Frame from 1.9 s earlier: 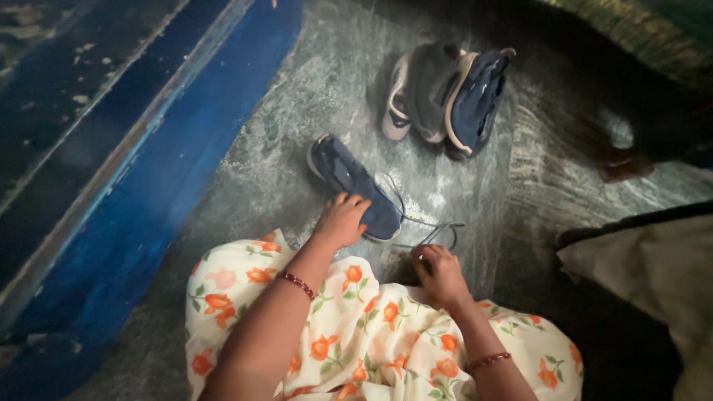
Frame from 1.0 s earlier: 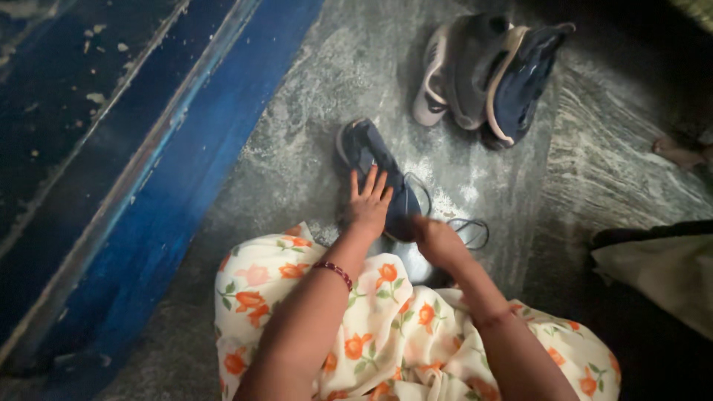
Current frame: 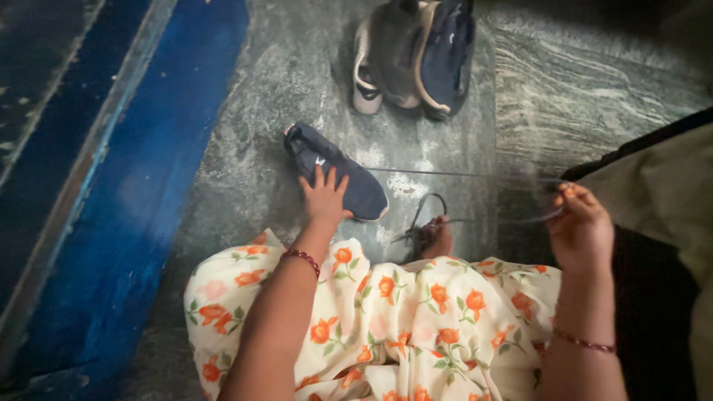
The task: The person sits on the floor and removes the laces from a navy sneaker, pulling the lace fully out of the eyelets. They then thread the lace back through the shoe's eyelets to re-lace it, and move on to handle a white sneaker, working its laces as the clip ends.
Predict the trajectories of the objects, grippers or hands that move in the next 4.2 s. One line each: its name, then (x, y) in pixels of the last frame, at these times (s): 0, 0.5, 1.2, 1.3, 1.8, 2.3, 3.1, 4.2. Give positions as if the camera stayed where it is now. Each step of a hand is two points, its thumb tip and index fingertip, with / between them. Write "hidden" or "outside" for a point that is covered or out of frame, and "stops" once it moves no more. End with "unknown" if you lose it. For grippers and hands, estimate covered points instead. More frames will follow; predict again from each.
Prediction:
navy sneaker: (336, 170) (334, 162) (328, 153) stops
dark shoelace: (479, 195) (422, 215) (433, 203) (433, 206) (427, 202) (435, 205) (416, 198) (418, 200)
left hand: (352, 216)/(346, 173) (360, 202)/(341, 162) (374, 196)/(355, 169) (381, 211)/(368, 195) (386, 252)/(382, 239) (396, 239)/(396, 235) (400, 194)/(402, 191) (404, 211)/(407, 212)
right hand: (565, 190)/(565, 184) (479, 234)/(484, 234) (491, 182)/(491, 185) (494, 191)/(498, 194) (437, 193)/(443, 192) (454, 184)/(458, 181) (425, 207)/(424, 202) (430, 227)/(419, 201)

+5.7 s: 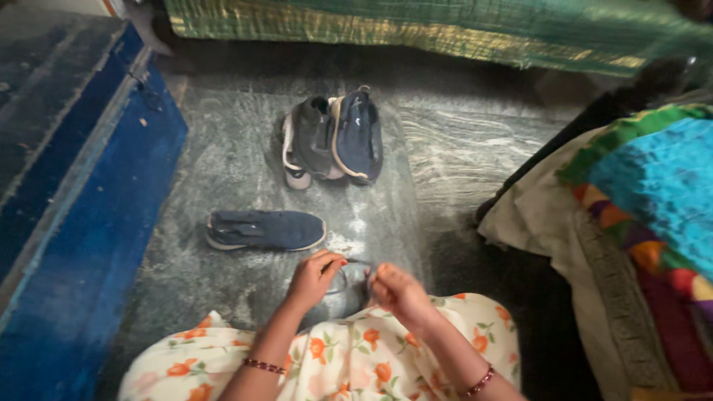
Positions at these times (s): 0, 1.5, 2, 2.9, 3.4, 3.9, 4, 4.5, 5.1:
navy sneaker: (265, 231) (265, 231) (265, 231) (265, 231) (265, 231) (283, 236) (283, 236) (295, 235) (319, 236)
dark shoelace: (354, 271) (369, 269) (356, 276) (354, 275) (319, 261) (244, 223) hidden hidden hidden
left hand: (342, 263)/(343, 261) (356, 279)/(351, 280) (349, 286)/(348, 283) (352, 268)/(361, 270) (296, 245)/(295, 234) (228, 214)/(211, 207) (225, 213)/(214, 203) (249, 216)/(244, 211) (306, 277)/(277, 235)
right hand: (385, 266)/(382, 281) (385, 261)/(377, 271) (353, 283)/(359, 288) (360, 274)/(356, 279) (324, 254)/(322, 249) (237, 214)/(242, 207) (235, 217)/(239, 211) (245, 236)/(249, 232) (348, 268)/(350, 225)

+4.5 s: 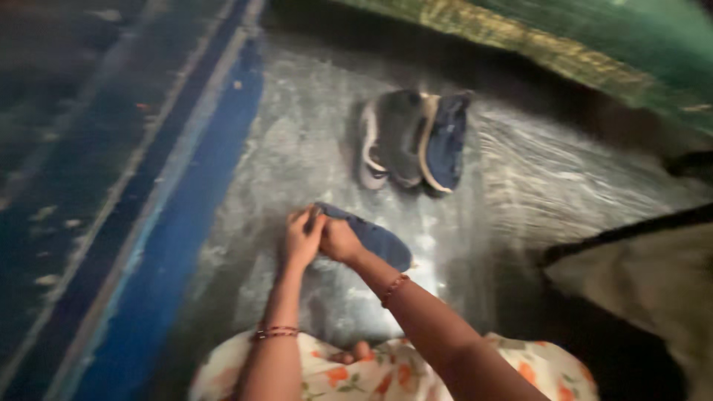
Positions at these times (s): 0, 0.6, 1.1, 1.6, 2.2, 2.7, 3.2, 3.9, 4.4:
navy sneaker: (365, 237) (383, 241) (501, 184) (492, 170) (472, 178) (476, 169) (476, 169) hidden hidden
navy sneaker: (444, 141) (444, 141) (444, 141) (444, 141) (444, 141) (444, 142) (441, 139) (480, 158) (486, 146)
left hand: (323, 209)/(315, 200) (363, 282)/(337, 229) (350, 312)/(336, 242) (346, 315)/(331, 243) (340, 311)/(326, 236) (339, 314)/(324, 238) (332, 312)/(319, 237) (336, 312)/(320, 237) (340, 310)/(329, 231)
right hand: (311, 227)/(313, 222) (407, 281)/(419, 237) (464, 224)/(506, 215) (451, 220)/(465, 196) (467, 214)/(482, 209) (439, 195)/(430, 199) (432, 190)/(430, 191) (473, 205)/(474, 202) (457, 191)/(463, 186)

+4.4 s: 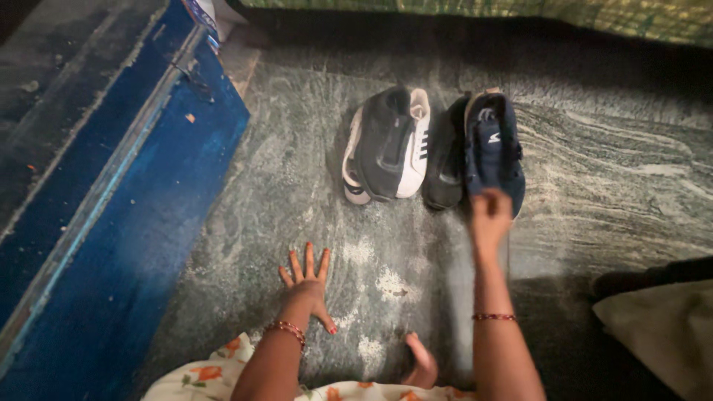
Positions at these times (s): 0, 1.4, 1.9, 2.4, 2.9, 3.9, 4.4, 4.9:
navy sneaker: (491, 145) (512, 157) stops
dark gray sneaker: (385, 144) (449, 154) (471, 133) (464, 145) stops
white striped sneaker: (353, 165) (353, 165) (353, 165) (353, 165) (359, 172) (384, 294) stops
left hand: (329, 332)/(323, 247) (332, 332)/(326, 247) (334, 333)/(326, 248) (336, 332)/(328, 248) (340, 329)/(329, 246) (388, 377)/(382, 333) (381, 385)/(370, 377) (376, 375)/(360, 361)
right hand: (471, 198)/(479, 191) (467, 207)/(465, 213) (469, 185)/(468, 193) (404, 212)/(413, 210) (361, 217)/(371, 202) unknown

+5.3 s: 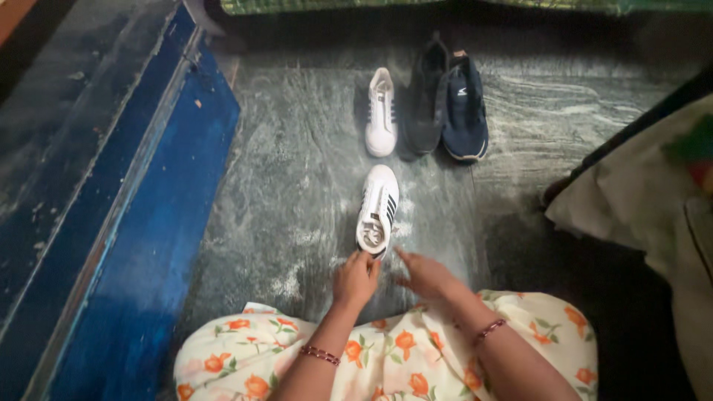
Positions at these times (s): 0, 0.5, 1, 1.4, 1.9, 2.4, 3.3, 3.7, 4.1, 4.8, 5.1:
white striped sneaker: (378, 209) (371, 215) (372, 213) (372, 213) (370, 215) (351, 225) (339, 231) stops
white shoelace: (372, 233) (369, 240) (362, 238) (370, 235) (420, 229) (457, 220) (401, 243) (393, 237) (389, 243) (380, 244) (362, 251)
left hand: (379, 267)/(371, 265) (373, 246)/(365, 240) (362, 239)/(359, 239) (351, 235)/(358, 228) (366, 237)/(359, 226) (321, 245)/(321, 237) (332, 232)/(319, 214) (394, 256)/(392, 250) (394, 261)/(397, 263) (224, 228)/(222, 224) (272, 215)/(277, 210)
right hand: (395, 280)/(390, 245) (381, 304)/(369, 280) (379, 300)/(367, 273) (380, 262)/(383, 230) (443, 222)/(431, 221) (478, 212)/(473, 219) (426, 240)/(421, 229) (410, 249)/(405, 225) (407, 254)/(401, 236) (563, 212)/(555, 217) (458, 225)/(457, 226)

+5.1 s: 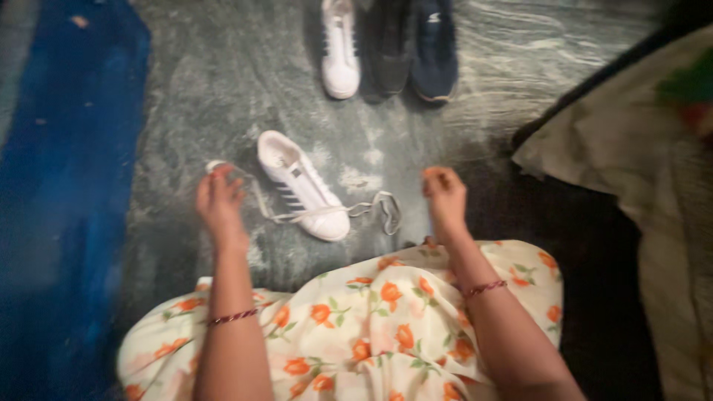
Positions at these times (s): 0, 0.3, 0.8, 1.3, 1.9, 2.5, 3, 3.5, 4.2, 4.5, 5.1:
white striped sneaker: (302, 186) (301, 186) (297, 186) (291, 185) (291, 185) (302, 187) (311, 188) (310, 188) (313, 193) stops
white shoelace: (329, 209) (332, 211) (350, 211) (427, 190) (433, 184) (434, 183) (435, 185) (436, 185) (435, 187) (401, 196) (412, 189)
left hand: (216, 173)/(221, 167) (228, 170)/(239, 164) (253, 161)/(259, 156) (393, 262)/(403, 262) (335, 217)/(337, 218) (311, 217)/(319, 207) (327, 222)/(330, 210) (331, 221)/(323, 200) (286, 185)/(297, 190) (188, 190)/(199, 182) (329, 215)/(319, 206)
right hand: (428, 174)/(426, 175) (335, 252)/(327, 242) (334, 236)/(334, 229) (538, 129)/(540, 131) (343, 222)/(340, 216) (337, 216)/(336, 212) (338, 217)/(337, 214) (338, 216)/(335, 213) (345, 228)/(342, 204) (347, 224)/(349, 210) (348, 222)/(353, 211)

